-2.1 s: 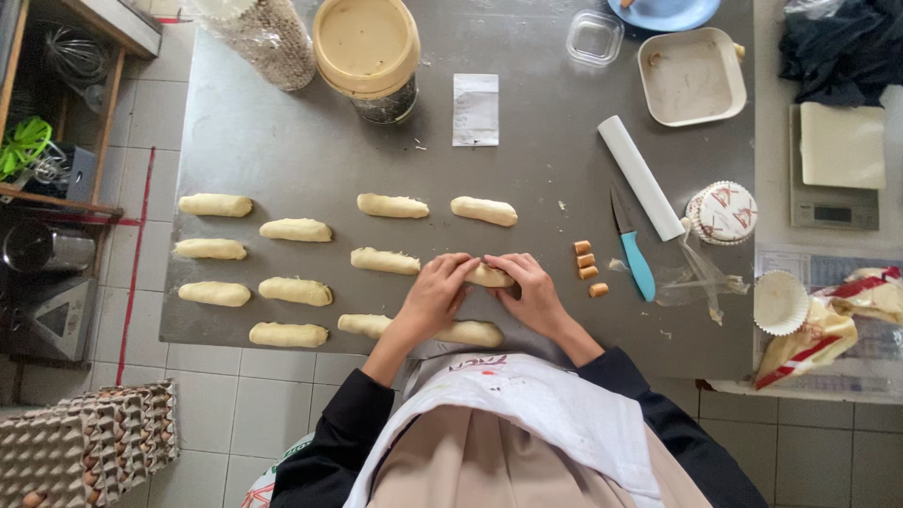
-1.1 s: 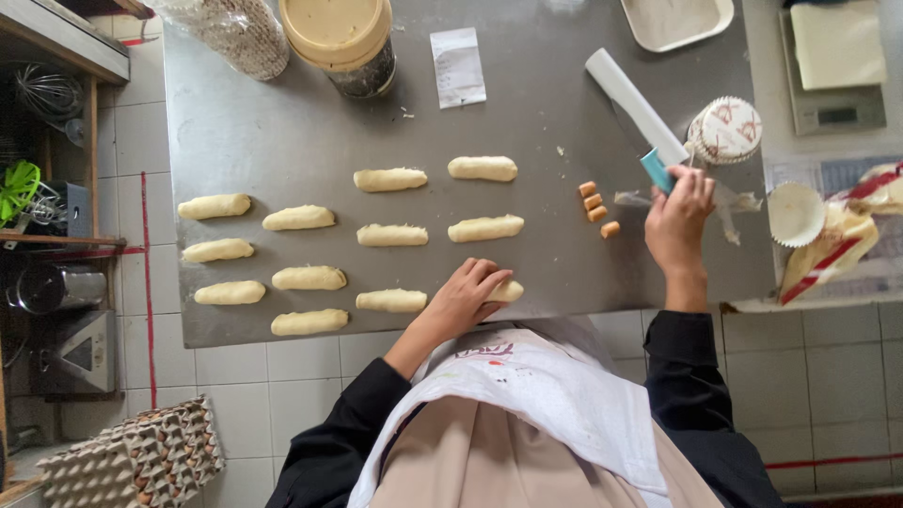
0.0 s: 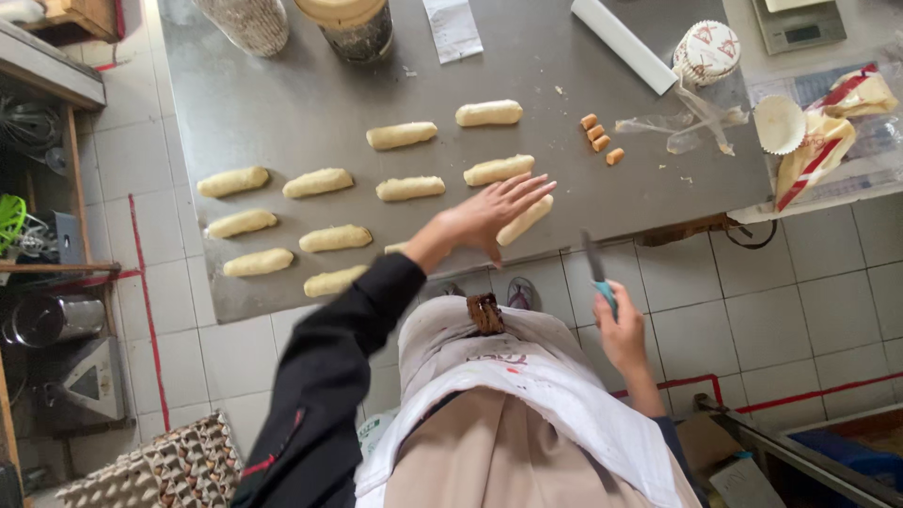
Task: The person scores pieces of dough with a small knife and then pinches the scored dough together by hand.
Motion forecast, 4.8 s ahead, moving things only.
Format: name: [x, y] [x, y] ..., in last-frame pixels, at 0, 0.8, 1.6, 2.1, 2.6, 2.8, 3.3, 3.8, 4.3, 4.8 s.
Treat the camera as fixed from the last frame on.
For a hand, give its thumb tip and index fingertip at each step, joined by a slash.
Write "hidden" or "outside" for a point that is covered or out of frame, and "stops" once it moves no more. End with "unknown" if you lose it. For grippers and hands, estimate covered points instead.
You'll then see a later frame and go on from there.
small knife with blue handle: [598, 277] [547, 257] [558, 253] [563, 247] [531, 268] [529, 266] [542, 256] [557, 245] [576, 234] [583, 238]
pale dough roll: [525, 220] [524, 231] [522, 229] [521, 227] [525, 225] [526, 225] [527, 225] [526, 226] [524, 224] [506, 237]
left hand: [492, 270]/[547, 185] [488, 266]/[563, 198] [488, 265]/[560, 196] stops
right hand: [598, 296]/[596, 285] [559, 284]/[543, 250] [574, 288]/[559, 249] [572, 281]/[556, 244] [544, 300]/[527, 263] [546, 292]/[526, 257] [553, 282]/[536, 247] [567, 272]/[548, 238] [584, 258]/[572, 226] [597, 266]/[588, 234]

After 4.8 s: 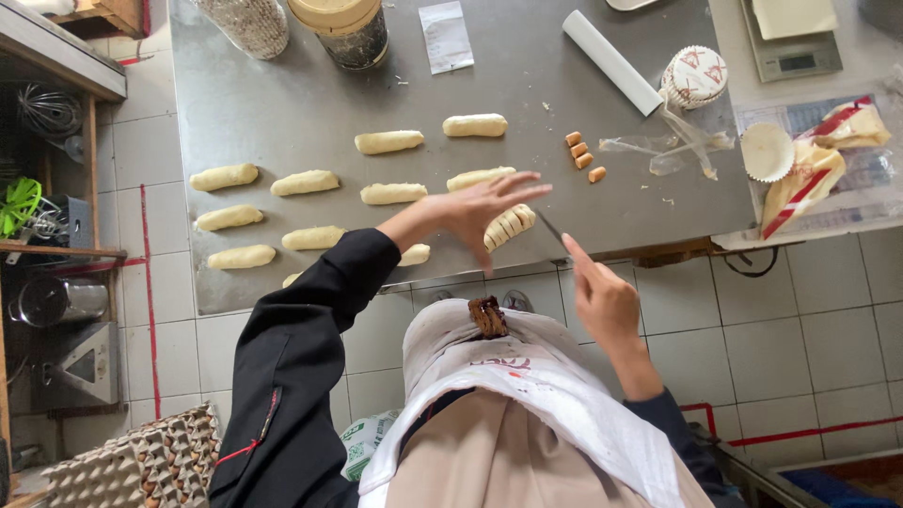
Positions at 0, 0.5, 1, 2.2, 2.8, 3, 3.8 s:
small knife with blue handle: [563, 238] [519, 247] [481, 220] [493, 216] [462, 231] [464, 230] [493, 214]
pale dough roll: [481, 178] [481, 178] [446, 149] [446, 152] [460, 158] [465, 160] [464, 168]
left hand: [484, 273]/[546, 188] [416, 227]/[502, 184] [421, 205]/[511, 170] [424, 201]/[511, 157] stops
right hand: [578, 269]/[569, 236] [532, 276]/[525, 237] [480, 255]/[478, 211] [491, 253]/[491, 207] [461, 266]/[455, 220] [465, 267]/[458, 217] [487, 250]/[488, 204]

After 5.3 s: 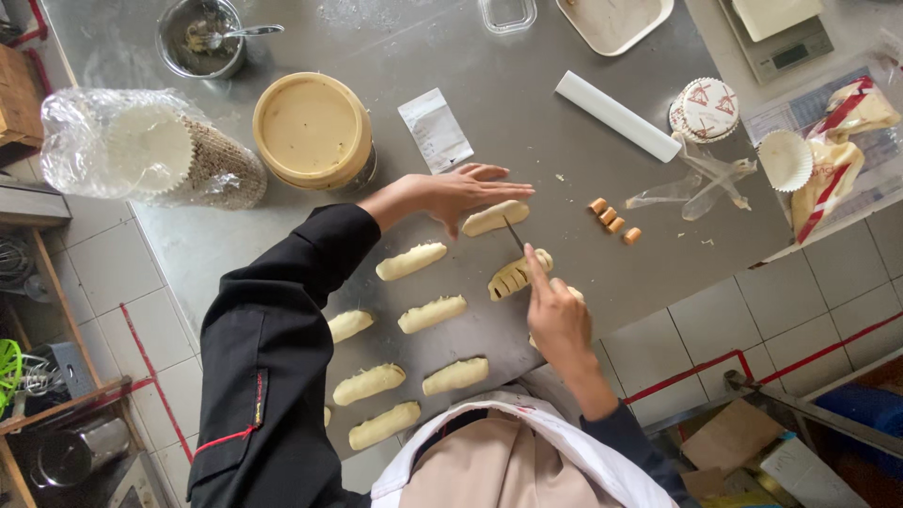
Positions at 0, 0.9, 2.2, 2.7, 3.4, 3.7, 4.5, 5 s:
small knife with blue handle: [526, 251] [504, 253] [510, 251] [521, 238] [531, 227] [550, 225] [485, 305] [494, 313]
pale dough roll: [411, 261] [411, 261] [411, 261] [411, 261] [411, 261] [411, 261] [411, 261] [438, 278]
left hand: [440, 245]/[528, 192] [465, 252]/[536, 178] [469, 233]/[550, 172] [467, 235]/[547, 174] [467, 235]/[546, 174] [465, 239]/[545, 177] [399, 297]/[447, 224] [420, 307]/[418, 280]
right hand: [534, 289]/[527, 246] [513, 285]/[496, 236] [519, 287]/[503, 242] [534, 279]/[520, 233] [541, 262]/[530, 222] [558, 259]/[551, 221] [502, 348]/[491, 302] [508, 350]/[501, 307]

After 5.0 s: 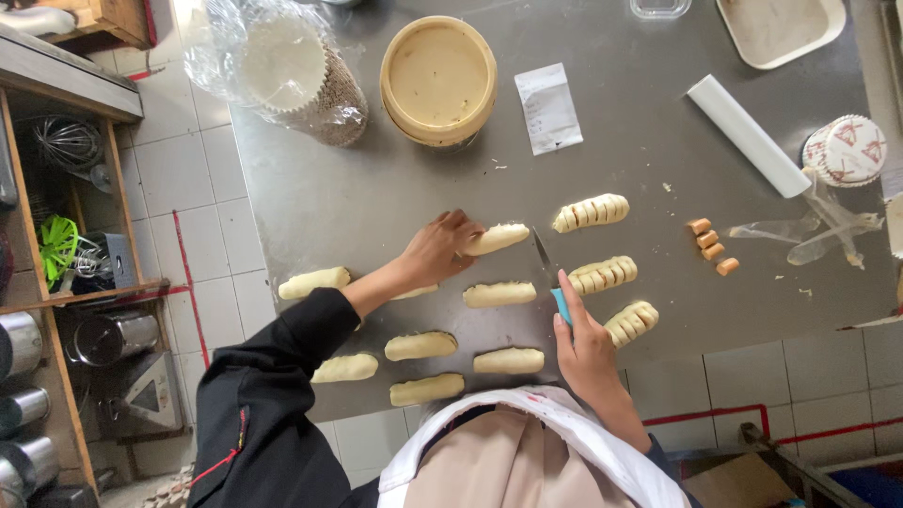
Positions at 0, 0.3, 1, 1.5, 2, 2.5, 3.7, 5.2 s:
small knife with blue handle: [553, 279] [564, 296] [525, 288] [502, 258] [502, 261] [501, 254] [487, 261] [530, 238]
pale dough roll: [494, 240] [490, 238] [492, 225] [490, 225] [488, 224] [487, 219] [483, 217] [480, 214]
left hand: [473, 260]/[479, 233] [476, 268]/[470, 234] [446, 253]/[544, 218] [448, 253]/[534, 200] [451, 255]/[533, 195] [452, 251]/[534, 191] stops
right hand: [557, 319]/[562, 275] [568, 333]/[574, 289] [530, 325]/[535, 281] [507, 291]/[501, 252] [505, 296]/[499, 258] [511, 289]/[505, 250] [497, 297]/[488, 256] [534, 261]/[529, 228]

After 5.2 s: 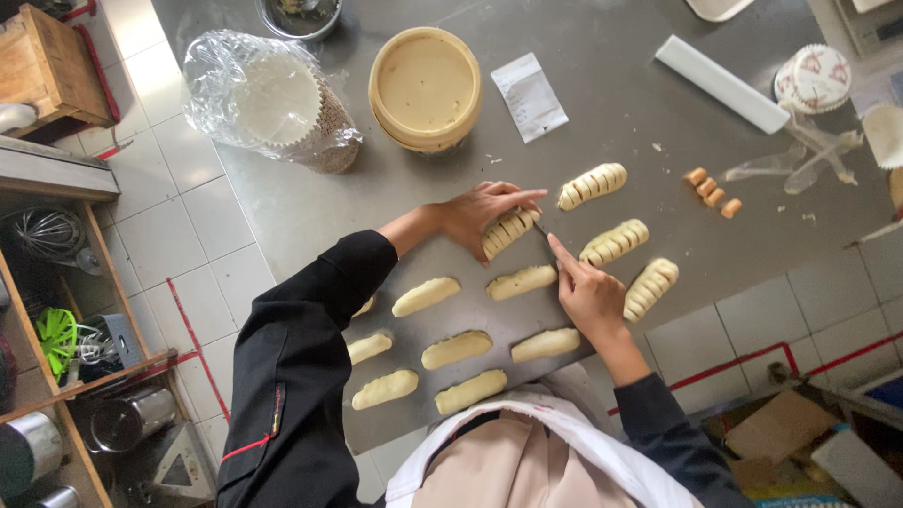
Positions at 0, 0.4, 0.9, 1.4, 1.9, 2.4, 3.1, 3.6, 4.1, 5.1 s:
small knife with blue handle: [552, 241] [605, 300] [575, 306] [562, 297] [546, 307] [582, 283] [546, 310] [564, 298] [579, 283] [608, 308]
pale dough roll: [509, 230] [533, 210] stops
left hand: [481, 271]/[546, 190] [470, 281]/[563, 217] [483, 298]/[587, 253] [504, 296]/[589, 241] [502, 295]/[586, 241] [507, 294]/[597, 221] [508, 291]/[595, 224] [510, 291]/[595, 225] [510, 289]/[597, 224] [493, 296]/[588, 213]
right hand: [560, 263]/[549, 232] [608, 324]/[610, 292] [581, 341]/[578, 305] [568, 331]/[558, 293] [552, 340]/[542, 301] [589, 309]/[583, 275] [555, 345]/[539, 303] [568, 328]/[558, 289] [584, 313]/[577, 278] [616, 341]/[616, 310]

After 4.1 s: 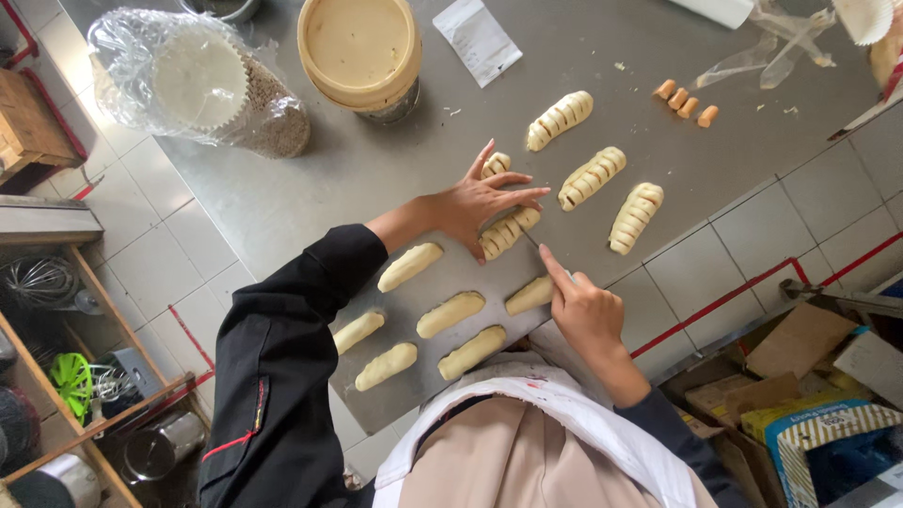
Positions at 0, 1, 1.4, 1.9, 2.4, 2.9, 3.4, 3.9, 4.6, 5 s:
small knife with blue handle: [543, 251] [573, 270] [579, 340] [543, 238] [534, 224] [570, 238] [565, 333] [549, 303] [536, 310] [529, 299]
left hand: [478, 269]/[549, 189] [460, 279]/[535, 178] [467, 308]/[548, 275] [508, 210]/[493, 192] [503, 206]/[494, 196] [516, 225]/[496, 182] [476, 305]/[549, 270] [490, 310]/[570, 253] [490, 308]/[565, 247] [489, 307]/[563, 243]
right hand: [554, 280]/[540, 246] [587, 302]/[580, 270] [591, 358]/[589, 329] [550, 256]/[542, 225] [544, 244]/[533, 216] [579, 258]/[575, 225] [570, 349]/[568, 322] [558, 325]/[546, 297] [545, 335]/[535, 307] [544, 325]/[527, 295]

